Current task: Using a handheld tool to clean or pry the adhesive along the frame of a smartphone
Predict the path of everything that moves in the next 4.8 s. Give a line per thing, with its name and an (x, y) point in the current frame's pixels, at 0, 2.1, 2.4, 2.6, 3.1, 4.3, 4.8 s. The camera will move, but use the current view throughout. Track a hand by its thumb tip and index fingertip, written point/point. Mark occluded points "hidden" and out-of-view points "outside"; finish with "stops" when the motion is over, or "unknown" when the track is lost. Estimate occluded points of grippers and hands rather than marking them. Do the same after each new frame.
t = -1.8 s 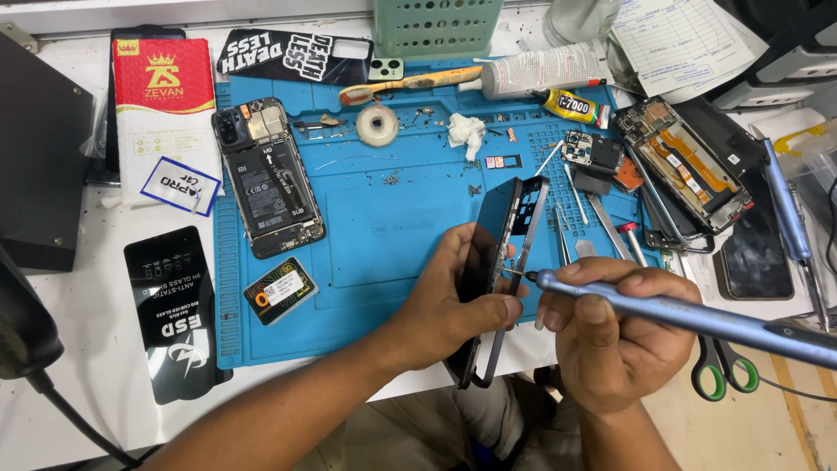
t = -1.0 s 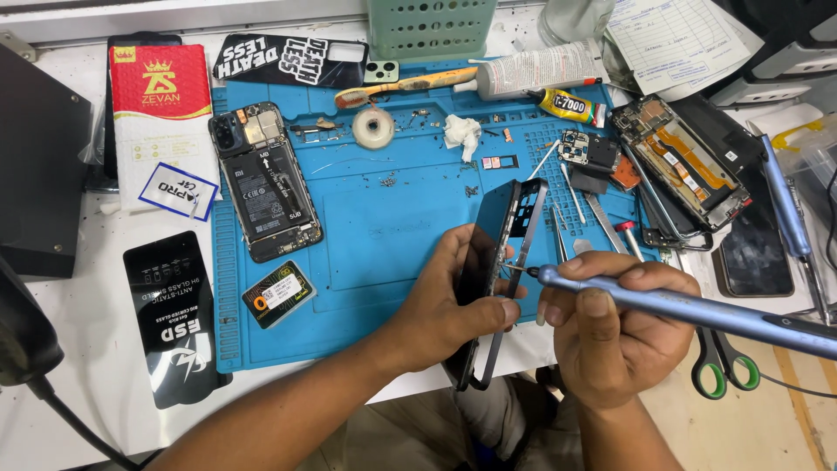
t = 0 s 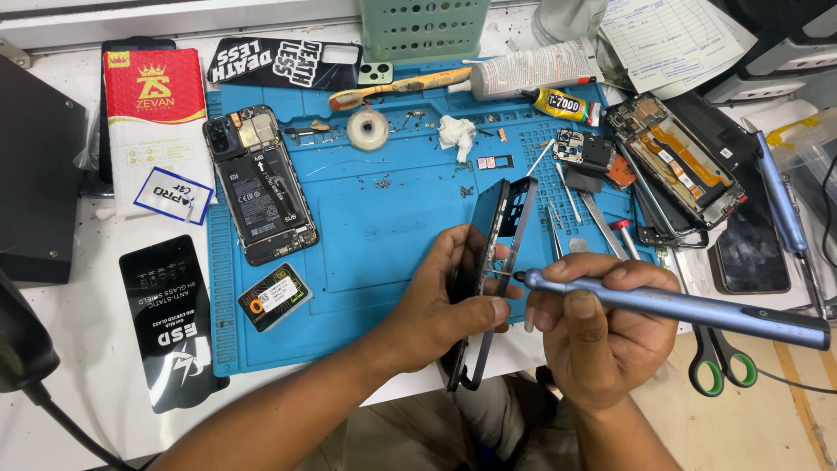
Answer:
blue pen-shaped rotary tool: (677, 306) (725, 336) (693, 379) (664, 364) (665, 366) (664, 322) (674, 310)
black smartphone with loose frame: (487, 281) (514, 286) (520, 284) (513, 288) (505, 292) (496, 293) (491, 290)
left hand: (503, 303)/(488, 253) (510, 345)/(516, 246) (509, 342)/(517, 249) (510, 349)/(510, 246) (513, 339)/(500, 245) (518, 320)/(492, 258) (518, 316)/(491, 257)
right hand: (582, 295)/(615, 288) (749, 362)/(732, 322) (703, 364)/(685, 392) (688, 384)/(680, 350) (607, 350)/(633, 333) (557, 303)/(587, 286) (558, 292)/(583, 278)

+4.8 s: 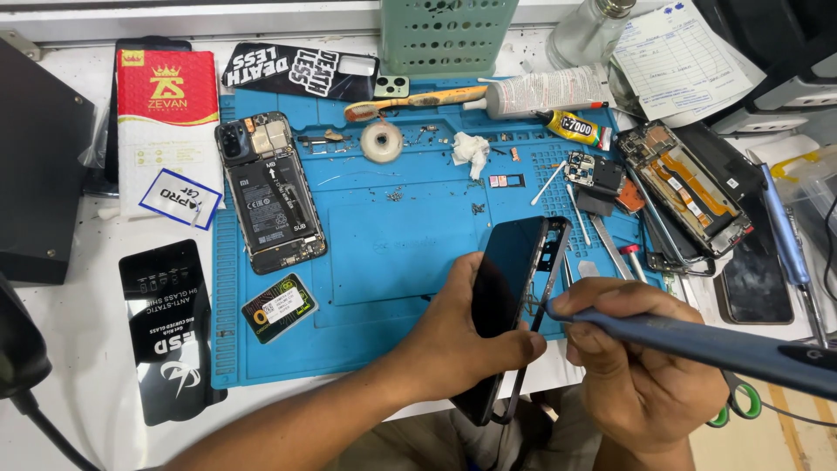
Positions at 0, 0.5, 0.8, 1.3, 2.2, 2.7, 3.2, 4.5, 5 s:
blue pen-shaped rotary tool: (706, 344) (749, 317) (755, 333) (733, 341) (721, 338) (719, 330) (708, 306) (708, 306) (703, 300)
right hand: (585, 318)/(610, 305) (609, 312)/(627, 297) (616, 325)/(630, 312) (605, 322)/(624, 312) (587, 318)/(609, 306) (578, 311)/(593, 299) (573, 304)/(583, 285) (582, 299)/(582, 313) (580, 299)/(599, 282)

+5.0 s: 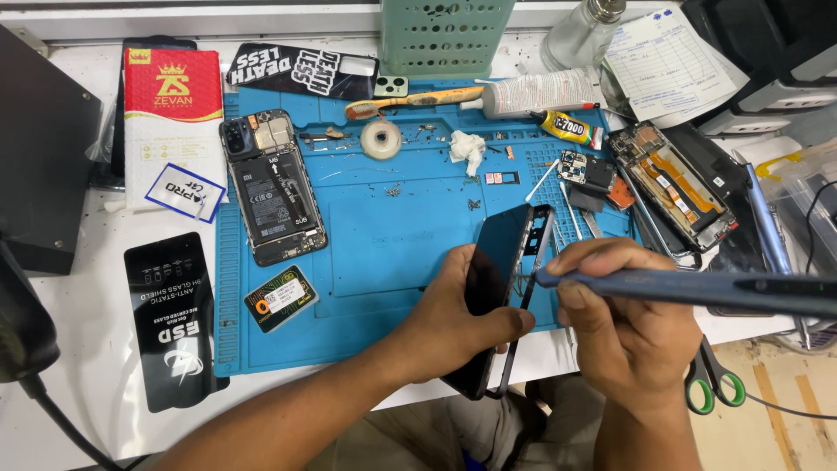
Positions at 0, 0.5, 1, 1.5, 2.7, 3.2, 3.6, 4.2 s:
blue pen-shaped rotary tool: (687, 287) (691, 301) (690, 290) (691, 301) (695, 331) (693, 330) stops
right hand: (571, 288)/(590, 271) (574, 288)/(591, 275) (572, 286)/(588, 274) (572, 288)/(589, 278) (602, 309)/(630, 307) (596, 305)/(624, 305) stops

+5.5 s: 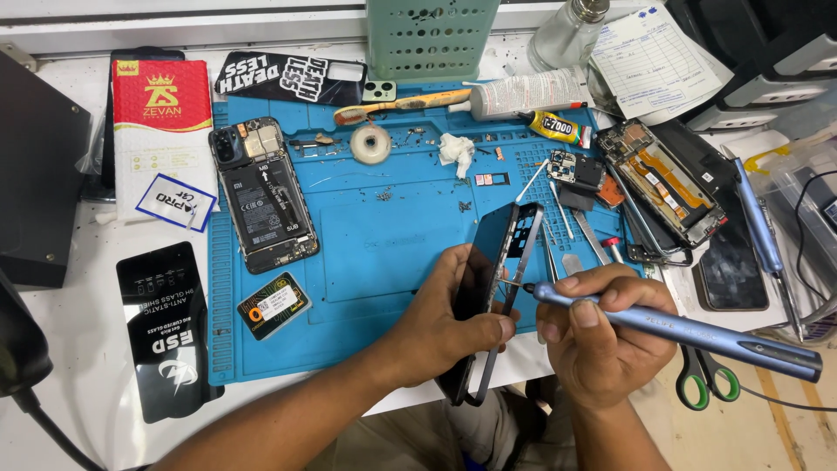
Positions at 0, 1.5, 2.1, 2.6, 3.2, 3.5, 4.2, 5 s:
blue pen-shaped rotary tool: (675, 327) (699, 357) (714, 338) (721, 329) (730, 285) (745, 287) (832, 243) (765, 189)
black smartphone with loose frame: (490, 297) (493, 301) (527, 302) (524, 296) (492, 298) (483, 297) (501, 295) (496, 294)
left hand: (513, 325)/(496, 274) (516, 328)/(497, 274) (519, 356)/(525, 264) (523, 354)/(515, 257) (519, 321)/(496, 249) (512, 320)/(492, 248) (525, 315)/(513, 245) (519, 315)/(505, 241)
right hand: (583, 303)/(607, 305) (594, 325)/(618, 328) unknown

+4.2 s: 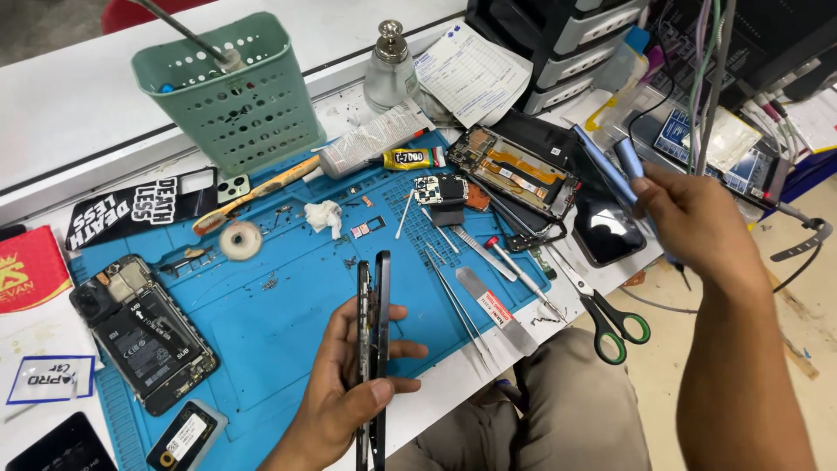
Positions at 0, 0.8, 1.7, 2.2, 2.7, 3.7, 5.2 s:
blue pen-shaped rotary tool: (641, 186) (597, 148) (599, 144) (607, 148) (551, 196) stops
left hand: (385, 373)/(382, 297) (380, 375)/(375, 295) (374, 371)/(371, 294) (370, 379)/(364, 306) (379, 404)/(352, 298) (377, 418)/(346, 303) (373, 422)/(346, 305)
right hand: (637, 186)/(640, 217) (599, 157)/(612, 159) (610, 154)/(618, 157) (618, 150)/(619, 150) (439, 339)/(439, 295) (393, 361)/(401, 305) (396, 361)/(402, 304)

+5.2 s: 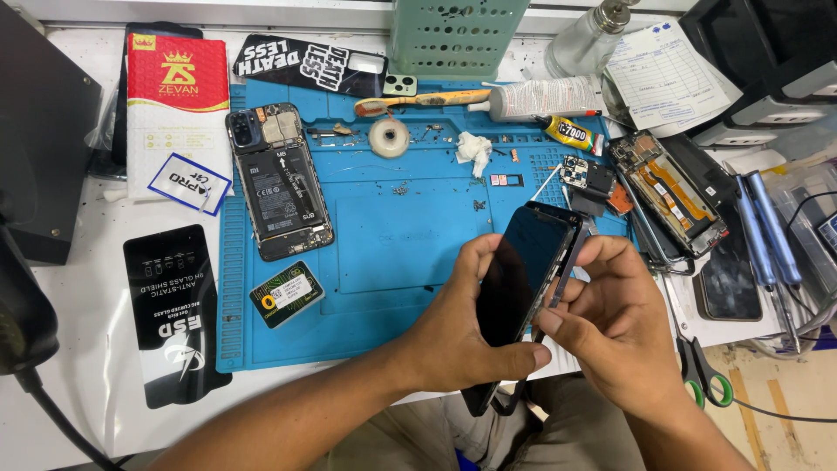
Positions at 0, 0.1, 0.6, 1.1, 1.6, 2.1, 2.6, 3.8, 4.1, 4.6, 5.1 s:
right hand: (545, 312)/(577, 262) (548, 313)/(576, 263) (550, 314)/(572, 269) (545, 314)/(571, 268) (541, 313)/(568, 268) (538, 317)/(562, 284) (540, 318)/(546, 272) (542, 321)/(561, 297) (540, 319)/(562, 299) (539, 316)/(564, 298) (534, 310)/(560, 287)

